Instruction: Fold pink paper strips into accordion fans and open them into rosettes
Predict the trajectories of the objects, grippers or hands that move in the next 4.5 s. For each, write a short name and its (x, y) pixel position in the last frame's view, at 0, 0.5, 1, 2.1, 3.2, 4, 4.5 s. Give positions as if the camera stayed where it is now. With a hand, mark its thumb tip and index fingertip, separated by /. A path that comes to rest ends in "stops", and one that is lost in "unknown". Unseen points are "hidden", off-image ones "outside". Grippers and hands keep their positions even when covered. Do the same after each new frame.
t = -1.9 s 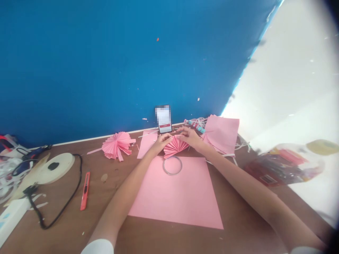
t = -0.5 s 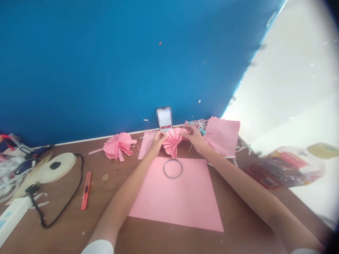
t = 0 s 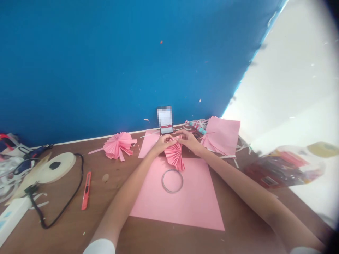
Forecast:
pink pleated paper rosette: (175, 154) (174, 150) (173, 152) (173, 155) (172, 150) (173, 140) (173, 140)
left hand: (175, 142)/(173, 141) (172, 140)/(172, 138) (174, 141)/(171, 141) (173, 138)/(170, 143) (169, 135)/(169, 138) (167, 135)/(166, 130) (169, 136)/(166, 130)
right hand: (176, 139)/(175, 133) (179, 137)/(178, 133) (178, 139)/(177, 136) (178, 143)/(175, 139) (178, 146)/(175, 135) (188, 129)/(179, 131) (179, 139)/(181, 128)

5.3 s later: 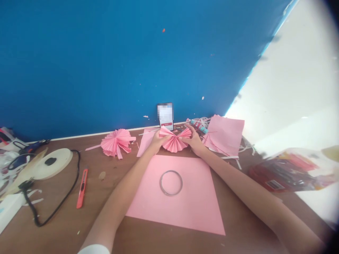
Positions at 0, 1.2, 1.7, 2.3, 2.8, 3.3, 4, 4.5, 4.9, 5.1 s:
pink pleated paper rosette: (175, 140) (175, 149) (176, 145) (174, 139) (180, 131) (177, 134) (177, 136) (180, 135) stops
left hand: (171, 136)/(169, 130) (173, 145)/(174, 134) (174, 142)/(173, 132) (170, 137)/(170, 130) (173, 142)/(175, 134) (176, 136)/(176, 133) (176, 136)/(175, 130) (174, 136)/(176, 134) (174, 135)/(176, 132) (174, 135)/(175, 130)
right hand: (180, 137)/(185, 124) (178, 145)/(176, 132) (181, 141)/(179, 125) (182, 137)/(182, 122) (184, 131)/(190, 119) (181, 136)/(184, 121) (180, 135)/(182, 125) (183, 132)/(185, 123) stops

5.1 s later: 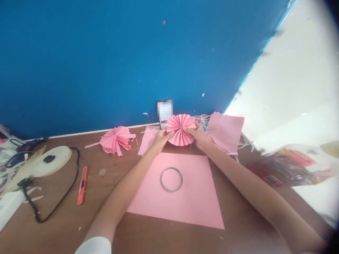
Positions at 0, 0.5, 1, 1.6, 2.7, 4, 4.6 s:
pink pleated paper rosette: (181, 129) (181, 129) (182, 129) (180, 133) (178, 134) (177, 136) (174, 134)
left hand: (174, 132)/(174, 127) (172, 130)/(167, 131) (175, 132)/(176, 129) (176, 135)/(178, 130) (174, 136)/(176, 134) (173, 136)/(172, 138) (170, 136)/(170, 138)
right hand: (184, 127)/(186, 119) (184, 127)/(186, 122) (186, 127)/(187, 123) (182, 131)/(184, 123) (180, 132)/(183, 124) (183, 133)/(186, 124) (184, 133)/(184, 130)

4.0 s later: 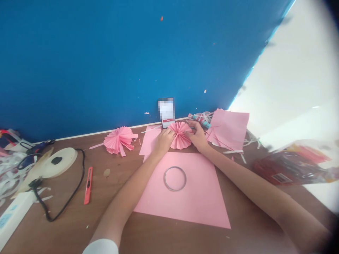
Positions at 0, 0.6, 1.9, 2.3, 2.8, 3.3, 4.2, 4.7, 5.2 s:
pink pleated paper rosette: (179, 135) (176, 133) (178, 152) stops
small pink paper rectangle: (150, 141) (150, 141) (153, 141) (152, 141) (153, 139) (149, 140) (168, 145) (169, 131) (164, 120)
left hand: (175, 135)/(174, 137) (172, 135)/(172, 137) (162, 141)/(154, 140) (157, 139)/(155, 141) (162, 143)/(155, 143) (156, 141)/(153, 143) (163, 124)/(175, 135) (168, 135)/(169, 128) (163, 125)/(164, 119)
right hand: (185, 131)/(188, 122) (186, 131)/(186, 128) (183, 140)/(180, 134) (185, 132)/(184, 130) (184, 131)/(184, 130) (186, 128)/(186, 128) (183, 131)/(180, 128) (196, 123)/(192, 122) unknown

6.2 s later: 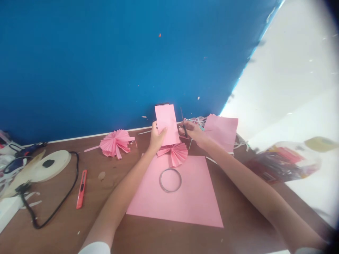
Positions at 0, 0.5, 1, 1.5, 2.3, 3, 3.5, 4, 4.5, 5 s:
small pink paper rectangle: (167, 125) (172, 122) (155, 115) (153, 113) (160, 115) (160, 114) (160, 115) (159, 114) (159, 115) (159, 120)
black-handled scissors: (184, 126) (185, 124) (178, 132) (179, 135) (178, 134) (178, 135) (178, 135) (177, 135) (178, 135) (177, 138)
left hand: (168, 128)/(162, 121) (174, 133)/(172, 128) (161, 125)/(161, 123) (164, 126)/(163, 127) (168, 129)/(169, 129) (168, 129)/(169, 130) (168, 129)/(169, 130) (168, 128)/(168, 131) (168, 128)/(168, 130) (161, 126)/(162, 126)
right hand: (181, 129)/(181, 125) (183, 129)/(184, 122) (180, 137)/(178, 132) (179, 140)/(177, 136) (177, 141)/(175, 137) (177, 141)/(175, 138) (176, 142)/(174, 138) (176, 141)/(173, 136) (176, 142)/(173, 137) (175, 144)/(172, 139)

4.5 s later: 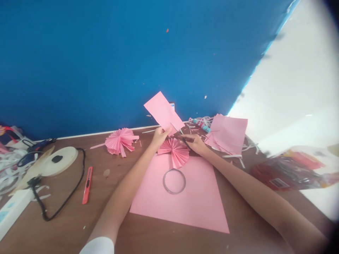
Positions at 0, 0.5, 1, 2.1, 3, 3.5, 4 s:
small pink paper rectangle: (164, 114) (164, 119) (171, 122) (170, 123) (176, 130) stops
left hand: (172, 128)/(172, 129) (165, 125)/(166, 126) (174, 129)/(174, 129) (169, 127)/(170, 125) (173, 129)/(173, 129) (172, 129)/(173, 128) (167, 125)/(167, 124)
right hand: (181, 142)/(177, 137) (179, 144)/(176, 139) (181, 143)/(181, 138) (181, 145)/(182, 144) (181, 141)/(182, 140) (182, 141)/(186, 145) (181, 143)/(186, 146)

